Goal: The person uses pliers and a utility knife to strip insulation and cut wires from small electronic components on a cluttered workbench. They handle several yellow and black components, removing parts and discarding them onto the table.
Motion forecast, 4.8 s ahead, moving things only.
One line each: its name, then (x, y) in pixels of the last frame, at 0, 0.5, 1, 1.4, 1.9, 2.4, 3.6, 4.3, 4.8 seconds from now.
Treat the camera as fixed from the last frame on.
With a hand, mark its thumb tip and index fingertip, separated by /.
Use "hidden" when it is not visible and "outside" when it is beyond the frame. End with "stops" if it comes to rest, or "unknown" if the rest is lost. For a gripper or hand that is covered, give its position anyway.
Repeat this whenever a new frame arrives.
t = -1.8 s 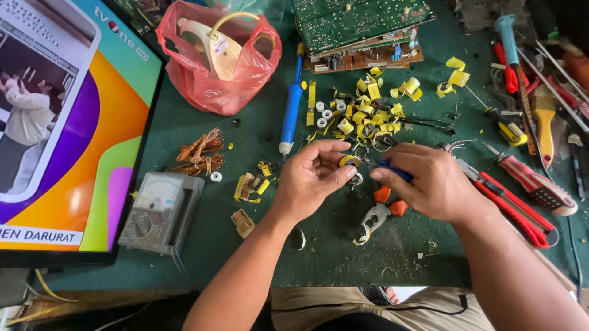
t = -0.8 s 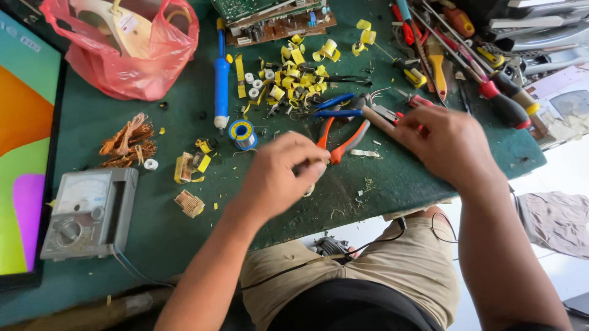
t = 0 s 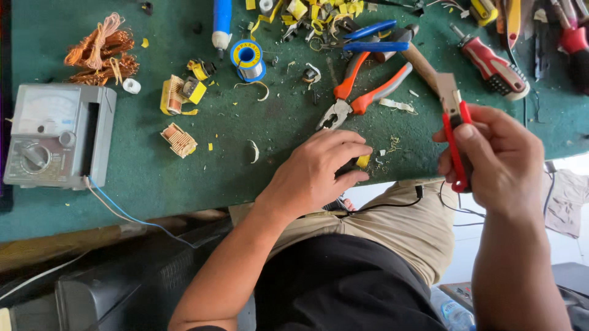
red utility knife: (456, 138) (447, 164) (417, 171) (386, 158) (398, 163) (412, 162) (400, 176) (395, 181) (408, 200)
left hand: (366, 176)/(370, 152) (361, 168)/(369, 147) (362, 168)/(366, 151) (361, 169)/(363, 151) (361, 165)/(363, 149) (360, 165)/(363, 150) (360, 166)/(358, 149) (361, 159)/(358, 143) (364, 176)/(364, 162)
right hand: (460, 127)/(457, 118) (450, 165)/(447, 125) (417, 179)/(405, 159) (396, 164)/(381, 162) (424, 158)/(373, 163) (423, 157)/(384, 163) (388, 188)/(373, 167) (387, 187)/(376, 160) (390, 206)/(381, 180)

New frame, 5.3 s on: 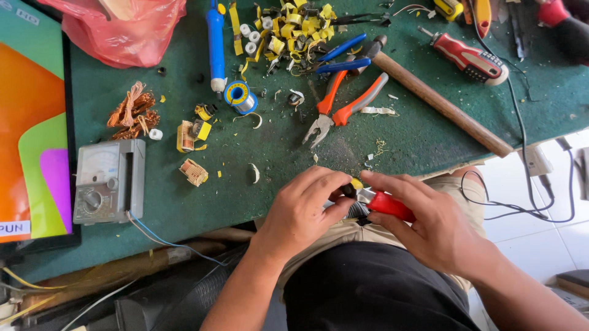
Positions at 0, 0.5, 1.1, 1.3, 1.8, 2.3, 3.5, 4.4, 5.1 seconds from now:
small black coil wrapped in yellow tape: (352, 188) (348, 183) (342, 199) (343, 209) (329, 170) (326, 174) (262, 167) (327, 171) (350, 179)
red utility knife: (388, 205) (397, 212) (391, 199) (383, 201) (390, 166) (399, 155) (475, 106) (416, 117) (393, 175)
wide yellow tape strip: hidden hidden hidden hidden (352, 164) (356, 159) (469, 93) (399, 109) (399, 109)
left hand: (347, 192)/(347, 178) (338, 187)/(349, 173) (352, 210)/(338, 186) (355, 224)/(341, 197) (339, 185)/(340, 158) (330, 186)/(329, 159) (264, 177)/(276, 158) (333, 186)/(324, 156) (351, 197)/(348, 166)
right hand: (372, 217)/(364, 182) (388, 205)/(363, 178) (358, 231)/(361, 193) (355, 227)/(355, 203) (362, 169)/(361, 175) (371, 147)/(368, 153) (447, 97)/(445, 103) (395, 122)/(391, 115) (356, 191)/(359, 172)

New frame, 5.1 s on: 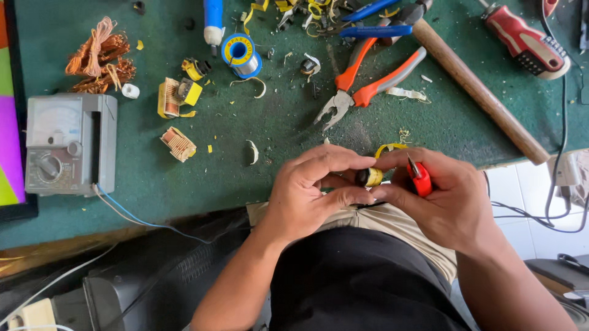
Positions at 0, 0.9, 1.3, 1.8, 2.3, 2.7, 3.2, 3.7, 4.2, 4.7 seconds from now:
small black coil wrapped in yellow tape: (369, 177) (367, 167) (364, 169) (364, 168) (362, 169) (362, 169) (358, 163) (344, 178) (343, 184) (338, 180)
red utility knife: (420, 177) (427, 174) (392, 172) (401, 171) (396, 176) (397, 178) (435, 175) (388, 206) (383, 210) (388, 204)
left hand: (370, 199)/(371, 163) (367, 177)/(368, 155) (366, 177)/(367, 158) (364, 178)/(364, 163) (358, 167)/(355, 172) (355, 170)/(362, 160) (356, 175)/(362, 153) (348, 196)/(340, 162) (350, 201)/(331, 176) (344, 193)/(327, 174)
right hand: (373, 190)/(378, 168) (415, 184)/(421, 163) (413, 188)/(397, 175) (405, 181)/(381, 175) (404, 179)/(373, 174) (404, 190)/(376, 174) (435, 192)/(433, 165) (397, 224)/(385, 198) (385, 230)/(377, 200) (379, 223)/(373, 196)

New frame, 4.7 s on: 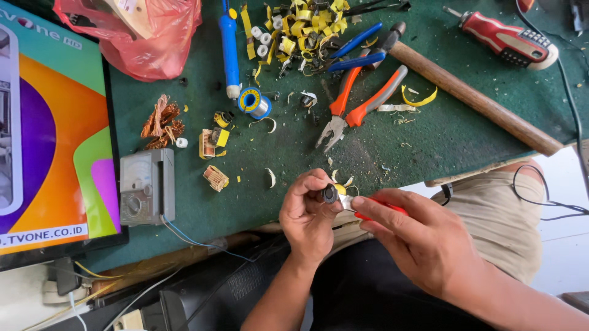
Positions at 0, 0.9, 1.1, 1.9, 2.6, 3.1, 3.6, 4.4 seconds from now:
small black coil wrapped in yellow tape: (332, 193) (324, 184) (325, 178) (319, 182) (320, 186) (327, 186) (340, 190) (345, 180)
red utility knife: (375, 210) (366, 197) (361, 195) (355, 210) (361, 205) (387, 207) (375, 212) (398, 223)
left hand: (337, 204)/(323, 189) (328, 198)/(316, 175) (327, 194)/(317, 170) (324, 194)/(309, 176) (326, 198)/(313, 180) (334, 199)/(319, 178) (341, 202)/(328, 185) (338, 189)/(342, 169)
right hand: (372, 228)/(359, 203) (351, 211)/(346, 193) (360, 207)/(351, 186) (360, 223)/(345, 196) (358, 216)/(343, 191) (385, 218)/(378, 179) (371, 225)/(353, 183) (392, 198)/(360, 176)

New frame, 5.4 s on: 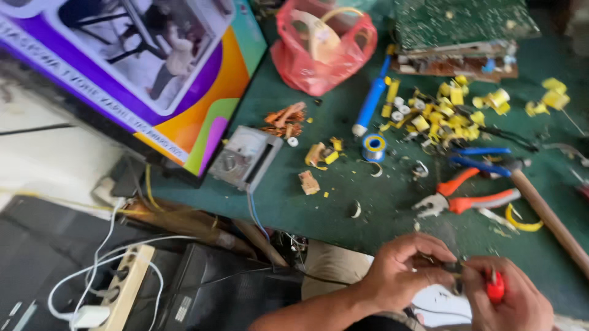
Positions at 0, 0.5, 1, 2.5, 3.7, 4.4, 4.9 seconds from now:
small black coil wrapped in yellow tape: (454, 268) (447, 260) (434, 261) (450, 263) (447, 262) (437, 255) (442, 262)
red utility knife: (495, 286) (490, 277) (494, 276) (498, 290) (510, 294) (480, 299) (478, 297)
thin yellow tape strip: hidden hidden (447, 271) (481, 225) stops
left hand: (450, 279)/(448, 259) (444, 268)/(444, 251) (441, 284)/(436, 252) (440, 267)/(448, 260) (444, 277)/(442, 249) (441, 274)/(434, 245) (443, 278)/(433, 253)
right hand: (470, 270)/(465, 276) (465, 257)/(463, 270) (470, 268)/(467, 271) (452, 278)/(464, 267) (458, 275)/(474, 272) (464, 301)/(465, 278) (465, 302)/(462, 277)

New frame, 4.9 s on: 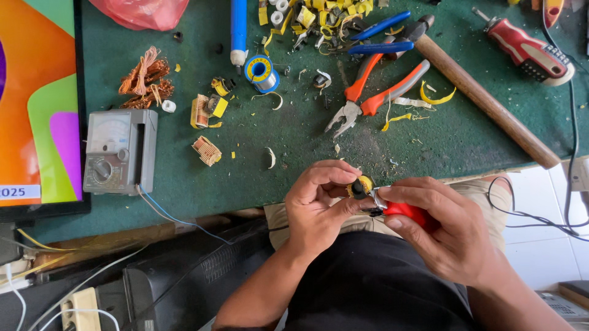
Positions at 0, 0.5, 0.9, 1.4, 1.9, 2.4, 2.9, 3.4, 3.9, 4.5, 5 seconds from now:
small black coil wrapped in yellow tape: (361, 187) (359, 190) (350, 182) (359, 184) (362, 186) (372, 199) (351, 177) (365, 184) (369, 186) (373, 200) (329, 166)
red utility knife: (403, 211) (402, 210) (433, 188) (402, 210) (404, 210) (433, 158) (405, 204) (429, 206) (430, 196) (467, 180) (495, 197)
tiny yellow tape scrap: hidden hidden hidden hidden hidden (408, 129) (342, 147) stops
left hand: (367, 202)/(349, 182) (364, 199)/(354, 183) (357, 197)/(343, 174) (364, 199)/(352, 176) (366, 201)/(355, 181) (372, 208)/(367, 189) (356, 192)/(347, 167) (364, 197)/(363, 168) (372, 204)/(367, 173) (373, 212)/(373, 192) (333, 174)/(331, 159)
right hand: (391, 221)/(384, 194) (391, 217)/(374, 186) (427, 195)/(418, 152) (389, 223)/(379, 181) (393, 224)/(378, 184) (423, 168)/(417, 136) (391, 214)/(389, 164) (391, 216)/(383, 175) (386, 195)/(387, 196) (433, 172)/(434, 183) (453, 191)/(455, 203)

